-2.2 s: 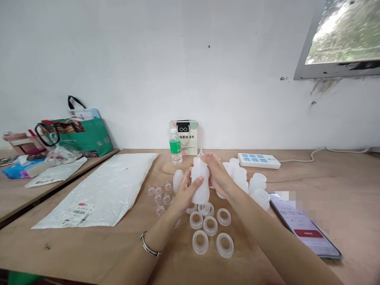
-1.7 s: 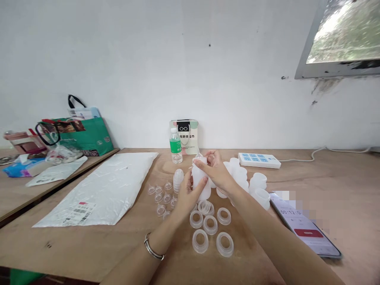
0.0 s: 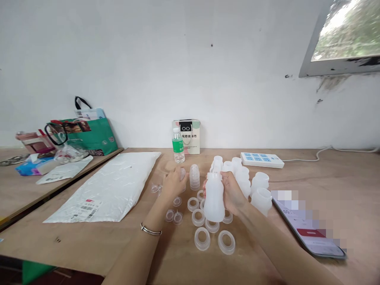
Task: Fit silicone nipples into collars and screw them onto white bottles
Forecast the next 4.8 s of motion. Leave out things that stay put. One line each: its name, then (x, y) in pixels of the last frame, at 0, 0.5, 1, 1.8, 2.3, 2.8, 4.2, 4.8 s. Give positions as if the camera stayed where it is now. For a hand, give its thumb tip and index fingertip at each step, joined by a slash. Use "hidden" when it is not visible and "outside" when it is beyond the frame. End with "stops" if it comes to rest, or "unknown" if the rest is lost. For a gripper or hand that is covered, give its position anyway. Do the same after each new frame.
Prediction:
white baby bottle: (214, 201) (215, 213) (214, 212) (186, 173) (169, 165) stops
translucent collar with nipple: (214, 176) (201, 188) (201, 184) (168, 157) (167, 156) hidden (169, 158) (169, 158)
clear dome cap: (181, 173) (195, 173) (198, 178) (162, 153) (167, 153) hidden (168, 153) (168, 153)
left hand: (187, 173)/(183, 169) (195, 170)/(196, 165) (201, 178)/(204, 175) (177, 161)/(158, 138) (172, 160)/(166, 148) (174, 156)/(172, 150) (185, 193)/(184, 190) (178, 201)/(183, 195)
right hand: (218, 171)/(207, 177) (204, 183)/(202, 190) (208, 183)/(206, 184) (216, 184)/(211, 179) (206, 189)/(205, 186) (209, 190)/(205, 195) (210, 194)/(208, 198) (206, 213)/(202, 203)

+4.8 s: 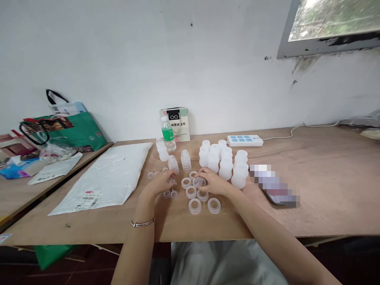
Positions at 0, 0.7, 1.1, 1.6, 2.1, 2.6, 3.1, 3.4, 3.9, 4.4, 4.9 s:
translucent collar ring: (198, 181) (196, 170) (195, 169) (195, 171) (198, 166) (199, 157) (199, 166) (200, 165) (200, 167) (200, 165) (211, 160)
clear silicone nipple: (173, 183) (180, 168) (186, 170) (191, 172) (196, 167) (199, 157) (199, 165) (201, 165) (200, 167) (200, 164) (213, 159)
left hand: (173, 183)/(177, 177) (188, 168)/(186, 162) (194, 176)/(192, 169) (199, 177)/(189, 174) (207, 180)/(201, 165) (200, 163)/(204, 155) (202, 171)/(203, 159) (203, 171)/(204, 160) (204, 171)/(203, 162) (206, 174)/(202, 157) (204, 157)/(206, 153)
right hand: (198, 188)/(193, 181) (197, 169)/(198, 174) (199, 169)/(199, 167) (199, 168)/(198, 170) (198, 166)/(200, 163) (199, 156)/(201, 153) (200, 164)/(202, 162) (201, 159)/(198, 162) (200, 164)/(203, 164) (204, 158)/(204, 161) (213, 157)/(219, 157)

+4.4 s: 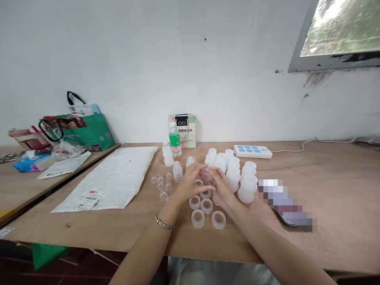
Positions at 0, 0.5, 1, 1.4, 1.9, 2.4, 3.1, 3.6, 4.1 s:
white baby bottle: (210, 161) (210, 164) (198, 163) (197, 177) (197, 195) (196, 193) (199, 185) stops
translucent collar ring: (207, 174) (219, 170) (217, 169) (212, 169) (210, 176) (208, 172) (207, 172) stops
clear silicone nipple: (207, 173) (220, 169) (219, 168) (213, 168) (212, 173) (211, 168) (209, 169) (207, 168) (207, 167)
left hand: (212, 184)/(209, 166) (210, 165)/(212, 161) (200, 163)/(188, 152) (201, 168)/(201, 164) (196, 183)/(201, 179) (193, 177)/(202, 175) (208, 190)/(198, 171) (207, 186)/(196, 172) (208, 186)/(196, 174)
right hand: (211, 167)/(211, 170) (222, 167)/(227, 168) (218, 168)/(225, 166) (218, 165)/(220, 164) (208, 182)/(216, 166) (211, 180)/(214, 166) (205, 176)/(202, 166) (204, 176)/(210, 170) (205, 176)/(210, 170)

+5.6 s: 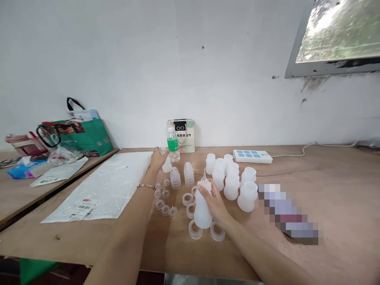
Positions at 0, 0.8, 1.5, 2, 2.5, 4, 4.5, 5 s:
white baby bottle: (203, 208) (210, 198) (203, 214) (205, 217) (194, 202) (149, 159) (157, 167) (157, 169)
translucent collar ring: (204, 186) (214, 178) (196, 190) (199, 190) (187, 179) (140, 147) (154, 160) (155, 160)
clear silicone nipple: (204, 177) (215, 173) (195, 181) (198, 182) (183, 172) (136, 142) hidden hidden
clear dome cap: (175, 173) (176, 171) (194, 181) (197, 183) (183, 172) (135, 141) (152, 156) (154, 156)
left hand: (169, 150)/(161, 145) (179, 171)/(178, 165) (193, 184)/(195, 175) (195, 187)/(199, 176) (190, 183)/(184, 166) (153, 153)/(137, 135) (161, 163)/(150, 150) (159, 157)/(151, 148)
right hand: (198, 184)/(202, 186) (213, 174)/(211, 177) (201, 184)/(196, 187) (203, 182)/(198, 184) (191, 198)/(191, 189) (183, 211)/(186, 194) (183, 208)/(184, 197) (203, 184)/(200, 187)

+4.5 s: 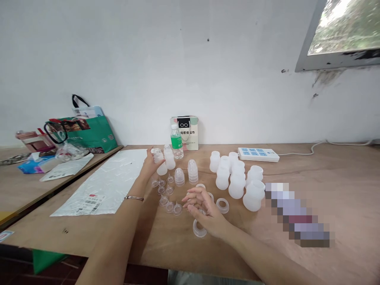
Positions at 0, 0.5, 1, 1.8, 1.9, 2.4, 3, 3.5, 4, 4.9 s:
translucent collar ring: hidden (208, 199) (208, 198) (207, 177) (209, 176) (210, 180) (211, 178) (209, 180) (205, 184) (205, 185)
clear silicone nipple: (178, 208) (178, 208) (178, 208) (198, 178) (200, 177) (209, 180) (211, 178) (209, 180) (206, 183) (206, 184)
left hand: (165, 160)/(153, 147) (163, 154)/(155, 145) (177, 214)/(180, 207) (202, 181)/(206, 172) (204, 183)/(205, 174) (213, 186)/(209, 180) (218, 186)/(212, 175) (210, 188)/(207, 176) (210, 187)/(207, 171) (211, 189)/(207, 179)
right hand: (188, 206)/(188, 195) (208, 182)/(205, 185) (205, 202)/(204, 196) (213, 173)/(210, 172) (214, 173)/(211, 171) (214, 176)/(211, 172) (219, 176)/(213, 174) (208, 186)/(208, 180) (207, 184)/(209, 181) (207, 186)/(210, 183)

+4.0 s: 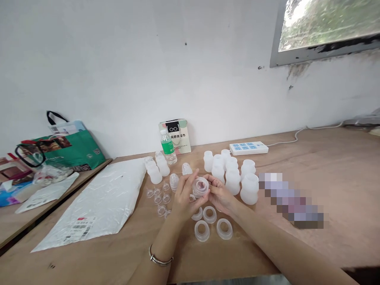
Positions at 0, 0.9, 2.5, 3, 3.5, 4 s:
white baby bottle: (218, 170) (218, 170) (205, 166) (192, 198) (191, 211) (193, 209)
clear silicone nipple: (201, 186) (200, 187) (208, 184) (201, 187) (199, 186) (202, 181)
left hand: (205, 189)/(201, 173) (207, 190)/(202, 181) (207, 175)/(199, 163) (201, 209)/(197, 180) (192, 216)/(205, 203) (198, 212)/(206, 198)
right hand: (202, 186)/(204, 183) (202, 188)/(205, 185) (204, 198)/(219, 176) (198, 202)/(197, 182) (201, 202)/(195, 182) (202, 202)/(207, 183)

